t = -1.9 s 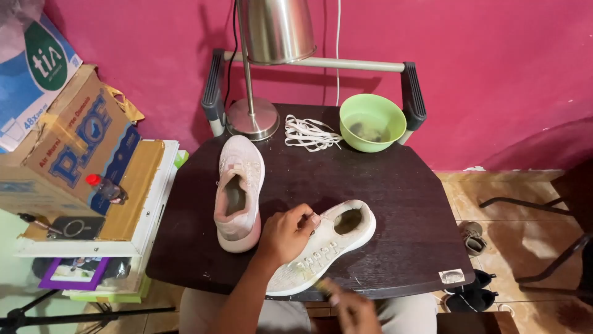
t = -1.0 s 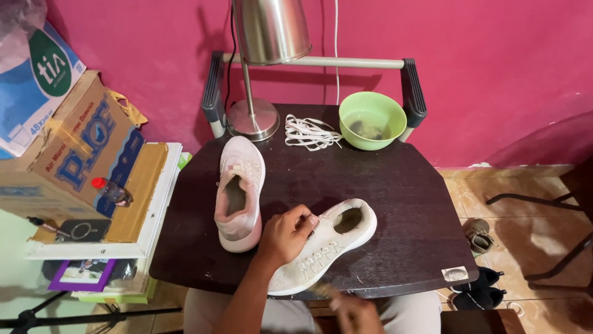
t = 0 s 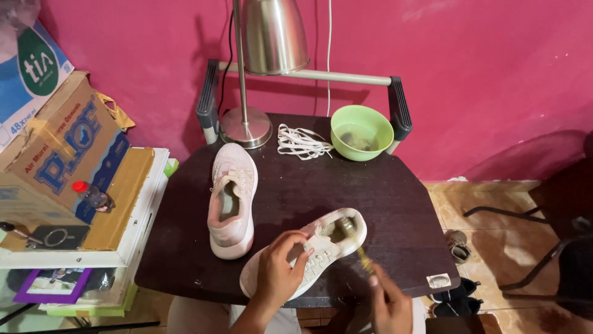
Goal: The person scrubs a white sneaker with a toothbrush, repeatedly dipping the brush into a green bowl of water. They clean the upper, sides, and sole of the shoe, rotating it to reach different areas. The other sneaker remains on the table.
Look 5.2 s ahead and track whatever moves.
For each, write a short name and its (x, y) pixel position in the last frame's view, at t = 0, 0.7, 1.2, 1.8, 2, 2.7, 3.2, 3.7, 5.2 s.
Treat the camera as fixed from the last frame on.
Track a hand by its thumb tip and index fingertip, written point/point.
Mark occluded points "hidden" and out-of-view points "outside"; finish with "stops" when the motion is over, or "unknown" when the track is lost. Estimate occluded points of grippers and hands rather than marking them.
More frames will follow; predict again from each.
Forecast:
yellow toothbrush: (360, 250) (364, 252) (356, 256) (353, 231) (355, 230) (351, 265) (362, 258) (408, 252) (434, 250)
left hand: (310, 249)/(307, 243) (325, 256)/(322, 256) (324, 262)/(327, 263) (321, 261)/(324, 264) (323, 265)/(325, 267) (308, 250)/(308, 246) (296, 239)/(297, 233) (307, 252)/(305, 234) (271, 309)/(276, 274)
right hand: (373, 280)/(372, 263) (381, 281)/(380, 265) (372, 277)/(367, 261) (368, 254)/(365, 241) (372, 253)/(367, 243) (370, 287)/(363, 274) (380, 282)/(376, 269) (412, 279)/(413, 269) (438, 277)/(439, 267)

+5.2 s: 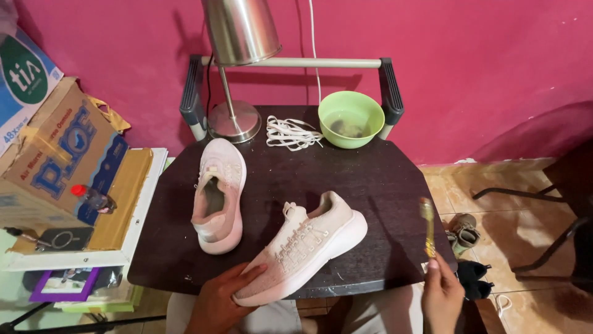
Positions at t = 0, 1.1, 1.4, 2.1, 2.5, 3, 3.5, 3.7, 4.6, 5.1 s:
white knit sneaker: (303, 250) (303, 256) (305, 257) (306, 258) (306, 254) (305, 251) (302, 250) (300, 248) (307, 240) (326, 236)
yellow toothbrush: (429, 236) (406, 209) (423, 241) (341, 255) (319, 272) (368, 261) (375, 208) (402, 214) (364, 252) (412, 285)
left hand: (261, 301)/(265, 267) (248, 303)/(265, 274) (244, 305)/(265, 276) (242, 305)/(267, 272) (246, 303)/(267, 271) (253, 300)/(265, 268) (252, 299)/(265, 268) (247, 298)/(265, 265) (244, 294)/(269, 259) (342, 235)/(340, 206)
right hand: (433, 264)/(435, 253) (395, 222)/(391, 232) (398, 258)/(390, 245) (351, 274)/(366, 245) (337, 290)/(346, 254) (345, 279)/(328, 272) (366, 241)/(346, 237) (385, 235)/(366, 228) (364, 267)/(359, 235) (353, 281)/(384, 228)

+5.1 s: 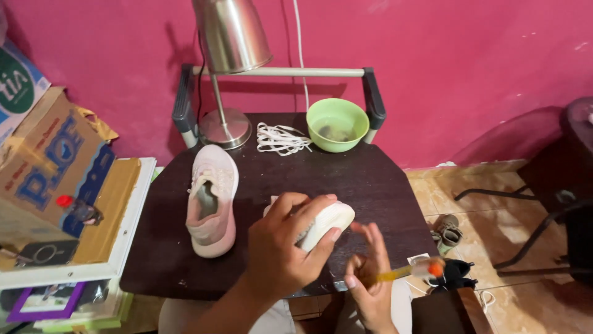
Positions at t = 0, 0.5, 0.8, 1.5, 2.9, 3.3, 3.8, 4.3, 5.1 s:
white knit sneaker: (320, 227) (337, 236) (336, 235) (347, 219) (299, 224) (300, 229) (303, 233) (303, 232) (306, 223)
yellow toothbrush: (400, 273) (378, 224) (377, 219) (431, 205) (363, 148) (359, 122) (360, 115) (358, 127) (362, 126)
left hand: (334, 226)/(332, 199) (356, 272)/(362, 205) (358, 262)/(356, 195) (315, 260)/(268, 214) (261, 263)/(241, 234) (269, 270)/(244, 238) (285, 276)/(251, 237) (286, 282)/(252, 237) (286, 266)/(254, 220)
right hand: (346, 272)/(372, 222) (327, 254)/(351, 200) (339, 250)/(360, 202) (398, 225)/(380, 207) (371, 157)/(367, 148) (372, 125)/(363, 122) (368, 132)/(363, 118) (369, 156)/(364, 133) (373, 150)/(368, 132)

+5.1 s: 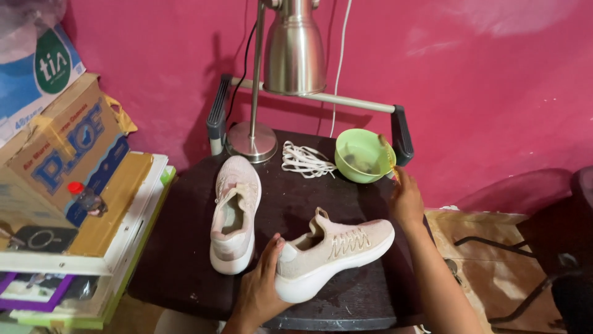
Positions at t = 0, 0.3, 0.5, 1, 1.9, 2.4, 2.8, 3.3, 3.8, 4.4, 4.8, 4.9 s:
yellow toothbrush: (391, 161) (403, 178) (385, 236) (335, 272) (325, 275) (318, 283) (339, 264) (347, 260) (350, 253) (346, 279) (332, 277) (335, 275)
left hand: (303, 294)/(280, 241) (299, 291)/(273, 235) (296, 290)/(272, 233) (295, 290)/(275, 236) (301, 291)/(274, 237) (302, 292)/(273, 238) (300, 292)/(274, 239) (298, 293)/(273, 239) (293, 287)/(280, 245) (295, 295)/(273, 241) (291, 295)/(271, 238) (290, 294)/(271, 236)
right hand: (399, 187)/(396, 168) (407, 202)/(406, 185) (390, 272)/(392, 247) (352, 310)/(347, 282) (344, 311)/(336, 286) (342, 318)/(334, 294) (361, 303)/(354, 280) (366, 296)/(358, 273) (368, 297)/(360, 273) (369, 325)/(365, 294) (356, 308)/(353, 284) (354, 318)/(348, 286)

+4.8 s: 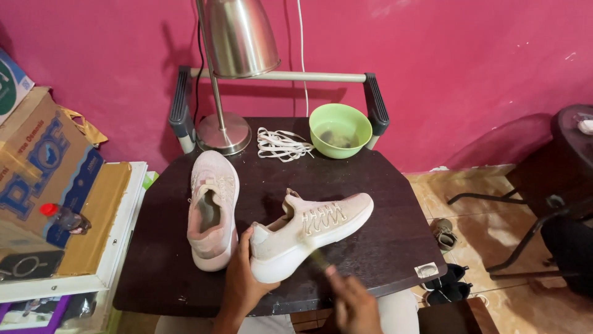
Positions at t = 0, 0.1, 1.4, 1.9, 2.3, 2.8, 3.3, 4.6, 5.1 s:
white knit sneaker: (309, 234) (308, 232) (308, 237) (307, 240) (315, 248) (319, 252) (319, 251) (319, 251) (314, 250)
yellow toothbrush: (318, 257) (321, 255) (377, 228) (389, 230) (403, 243) (379, 249) (379, 245) (367, 266) (383, 251)
left hand: (280, 281)/(250, 229) (279, 280)/(250, 227) (279, 278)/(249, 231) (273, 275)/(248, 232) (268, 264)/(264, 240) (274, 270)/(276, 262) (274, 268)/(277, 259) (274, 270)/(277, 259) (266, 273)/(264, 252)
right hand: (345, 284)/(339, 260) (345, 293)/(335, 263) (395, 263)/(389, 242) (407, 265)/(400, 243) (416, 272)/(411, 251) (396, 286)/(388, 258) (395, 281)/(388, 257) (384, 304)/(376, 273) (395, 293)/(396, 267)

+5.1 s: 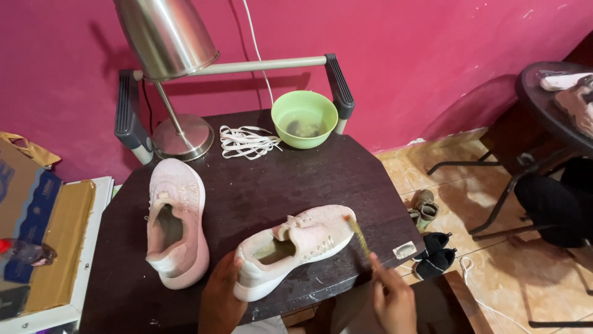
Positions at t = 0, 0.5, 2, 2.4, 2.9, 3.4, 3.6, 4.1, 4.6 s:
yellow toothbrush: (361, 239) (364, 228) (343, 233) (334, 237) (333, 223) (343, 224) (328, 238) (322, 245) (326, 242)
left hand: (245, 279)/(239, 259) (251, 277)/(222, 241) (238, 282)/(248, 282) (244, 287)/(254, 288) (243, 286)/(251, 289) (242, 287)/(245, 282) (236, 274)/(233, 262) (243, 277)/(241, 266) (249, 284)/(241, 260)
right hand: (378, 280)/(375, 254) (376, 263)/(374, 241) (365, 269)/(357, 245) (356, 267)/(347, 246) (355, 250)/(340, 228) (363, 256)/(353, 230) (351, 270)/(340, 247) (343, 281)/(335, 256) (347, 280)/(339, 251)

